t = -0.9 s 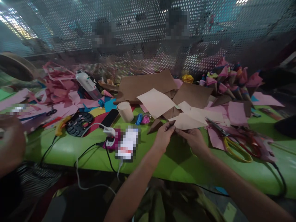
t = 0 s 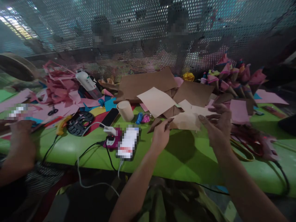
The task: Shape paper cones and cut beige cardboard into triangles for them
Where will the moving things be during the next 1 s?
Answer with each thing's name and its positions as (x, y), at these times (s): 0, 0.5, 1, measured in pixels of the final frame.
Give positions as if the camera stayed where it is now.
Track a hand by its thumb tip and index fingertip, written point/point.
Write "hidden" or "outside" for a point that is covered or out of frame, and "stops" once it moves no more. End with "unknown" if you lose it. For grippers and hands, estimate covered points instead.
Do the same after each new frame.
beige cardboard piece: (186, 121) (187, 127) (186, 129)
left hand: (170, 126)/(175, 119) (174, 128)/(179, 125) (175, 128)/(177, 127)
right hand: (196, 116)/(204, 107) (187, 123)/(187, 124) (185, 125)/(186, 126)

